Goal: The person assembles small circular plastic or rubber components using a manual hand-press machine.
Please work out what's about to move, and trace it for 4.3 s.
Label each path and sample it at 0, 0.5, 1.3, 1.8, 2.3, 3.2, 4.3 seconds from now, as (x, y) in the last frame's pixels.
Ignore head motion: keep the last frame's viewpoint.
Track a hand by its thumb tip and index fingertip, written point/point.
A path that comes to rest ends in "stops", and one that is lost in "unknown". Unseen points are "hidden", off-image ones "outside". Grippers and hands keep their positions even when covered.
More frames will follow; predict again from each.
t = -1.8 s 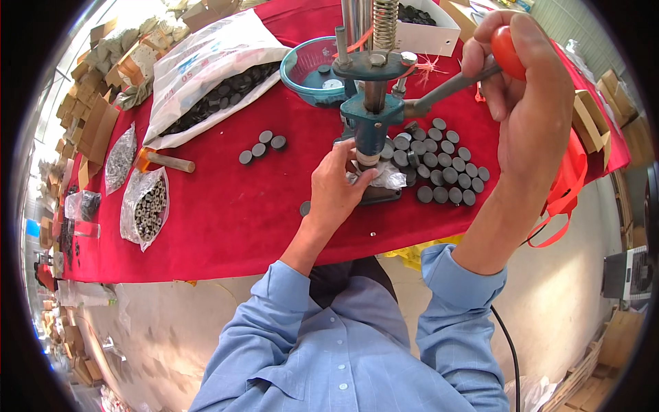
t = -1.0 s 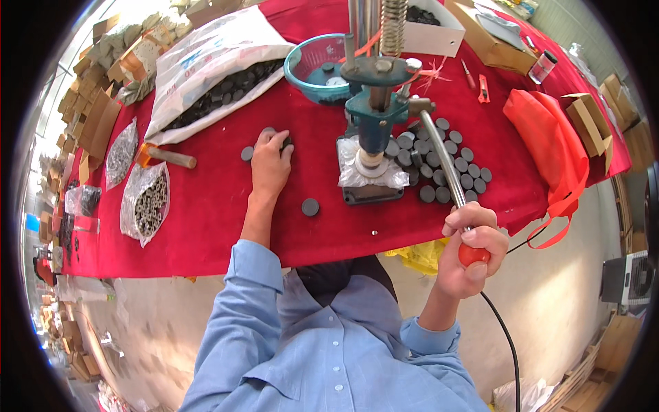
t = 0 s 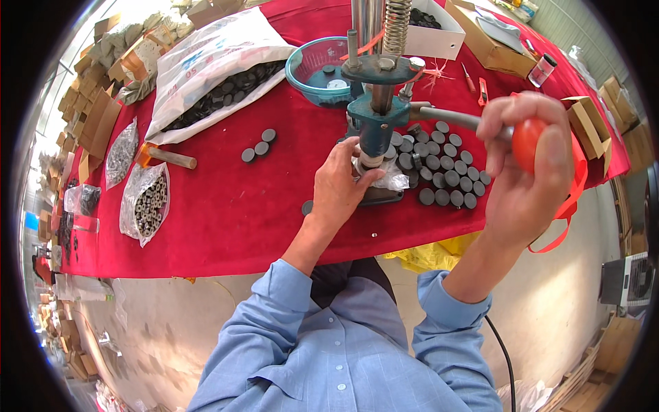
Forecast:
press lever with red knob: (474, 123) (450, 180) (473, 77) (467, 151) (448, 180) (472, 120) (476, 88)
dark gray plastic disc: (269, 135) (273, 140) (356, 158) hidden hidden hidden hidden
dark gray plastic disc: (262, 148) (262, 148) (262, 148) (262, 148) (275, 172) (357, 159) hidden
dark gray plastic disc: (248, 154) (248, 154) (248, 154) (248, 154) (248, 154) (248, 154) (356, 161)
left hand: (380, 172)/(359, 140) (274, 145)/(270, 130) (374, 171)/(362, 140) (361, 169)/(349, 143) (283, 171)/(278, 153) (377, 170)/(355, 134) (373, 173)/(357, 138)
right hand: (554, 124)/(503, 106) (486, 279)/(467, 229) (524, 24)/(480, 42) (544, 209)/(496, 171) (480, 274)/(460, 231) (545, 114)/(494, 113) (535, 39)/(488, 62)

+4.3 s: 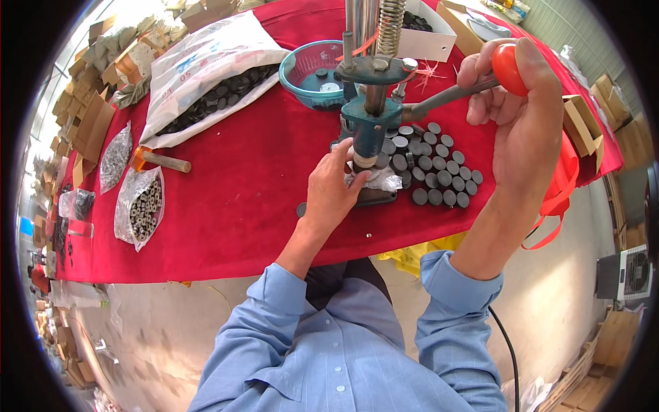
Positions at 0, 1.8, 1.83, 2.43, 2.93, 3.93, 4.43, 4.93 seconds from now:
press lever with red knob: (468, 89) (429, 76) stops
dark gray plastic disc: hidden (331, 227) (334, 228) (356, 245) (357, 249) (363, 252) stops
left hand: (367, 174)/(351, 139) (333, 243)/(304, 193) (334, 244)/(304, 194) (348, 259)/(348, 226) (352, 264)/(349, 233) (359, 266)/(356, 236) (356, 265)/(351, 236) (358, 260)/(354, 237)
right hand: (526, 41)/(480, 63) (479, 113)/(465, 94) (439, 158)/(426, 135) (359, 262)/(359, 229) (385, 253)/(372, 250) (374, 247)/(368, 235) (376, 249)/(366, 244) (363, 254)/(369, 234)

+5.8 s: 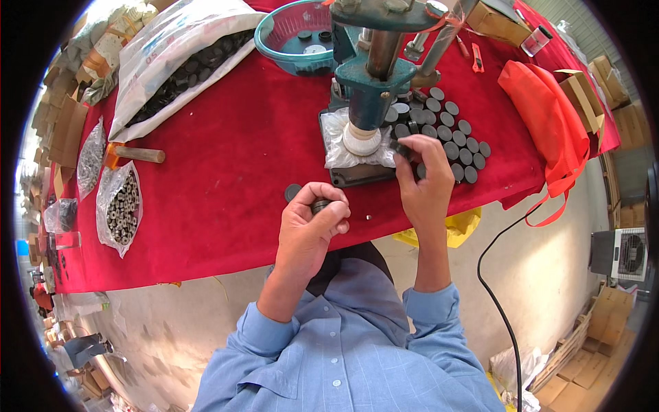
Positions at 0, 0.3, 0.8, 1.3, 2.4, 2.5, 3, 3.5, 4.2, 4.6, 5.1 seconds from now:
dark gray plastic disc: (292, 193) (292, 193) (292, 193) (292, 193) (292, 193) (292, 193) (375, 213) hidden hidden hidden hidden
dark gray plastic disc: (321, 207) (338, 212) (345, 241) (338, 242) (328, 244) (292, 224) (358, 188) (411, 160) (426, 185) stops
dark gray plastic disc: (403, 150) (379, 206) (371, 235) (377, 234) (361, 232) (375, 236) (496, 185) (488, 142) (488, 142) (488, 142) hidden
bunch of dark gray plastic discs: (443, 132) (443, 132) (443, 132) (443, 132) (443, 132) (443, 132) (443, 132) (443, 132) (443, 132) (443, 132) (429, 131)
yellow woven sack: (459, 227) (459, 227) (459, 227) (459, 227) (459, 227) (459, 227) (459, 227) (459, 227) (445, 238) (442, 239) (427, 241)
left hand: (333, 205)/(336, 192) (371, 224)/(366, 196) (373, 242)/(374, 225) (365, 244)/(366, 221) (358, 238)/(349, 221) (321, 214)/(309, 198) (386, 219)/(380, 198) (416, 175)/(428, 158) (434, 244)/(453, 230) (389, 242)/(390, 241) (381, 244)/(382, 242)
right hand: (397, 160)/(402, 144) (379, 214)/(385, 196) (369, 242)/(397, 194) (374, 235)/(395, 196) (367, 238)/(367, 218) (381, 235)/(375, 219) (486, 175)/(494, 165) (496, 187)/(499, 176) (416, 275)/(414, 275) (422, 276)/(421, 272) (445, 152)/(465, 127)

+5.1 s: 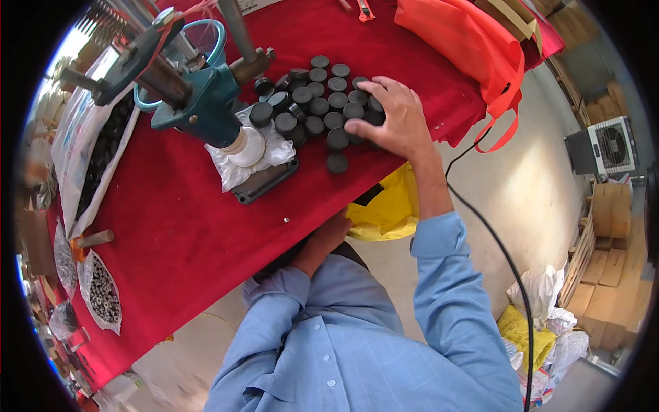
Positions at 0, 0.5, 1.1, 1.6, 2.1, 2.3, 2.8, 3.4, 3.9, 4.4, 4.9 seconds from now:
bunch of dark gray plastic discs: (325, 104) (319, 106) (333, 116) (318, 100) (314, 96) (312, 100) (308, 113) (351, 130) (324, 106) (329, 98) (364, 128)
yellow woven sack: (385, 209) (380, 214) (381, 215) (382, 212) (374, 218) (368, 220) (373, 216) (382, 219) (384, 213) (381, 216) (388, 211)
right hand: (354, 117)/(369, 82) (390, 167)/(405, 149) (345, 154)/(347, 132) (395, 176)/(403, 159) (286, 125)/(260, 97) (270, 120)/(241, 87) (281, 149)/(278, 125) (366, 173)/(372, 152) (373, 126)/(379, 98) (307, 86)/(300, 69) (362, 129)/(364, 109)

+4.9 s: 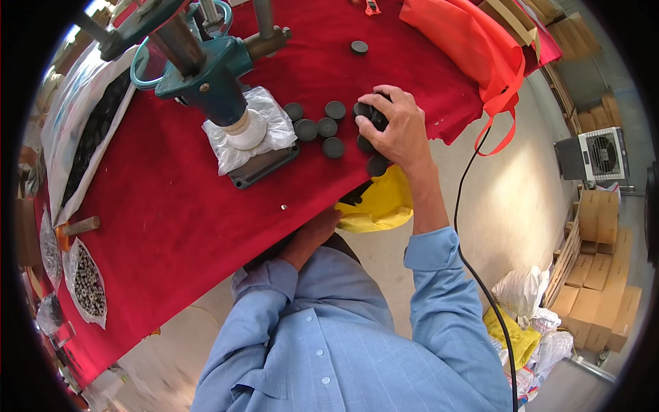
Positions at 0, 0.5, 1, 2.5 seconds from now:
bunch of dark gray plastic discs: (364, 118) (331, 129) (321, 125) (361, 194)
right hand: (361, 119)/(364, 100) (387, 127)/(392, 104) (302, 139)/(290, 98) (404, 180)/(407, 169)

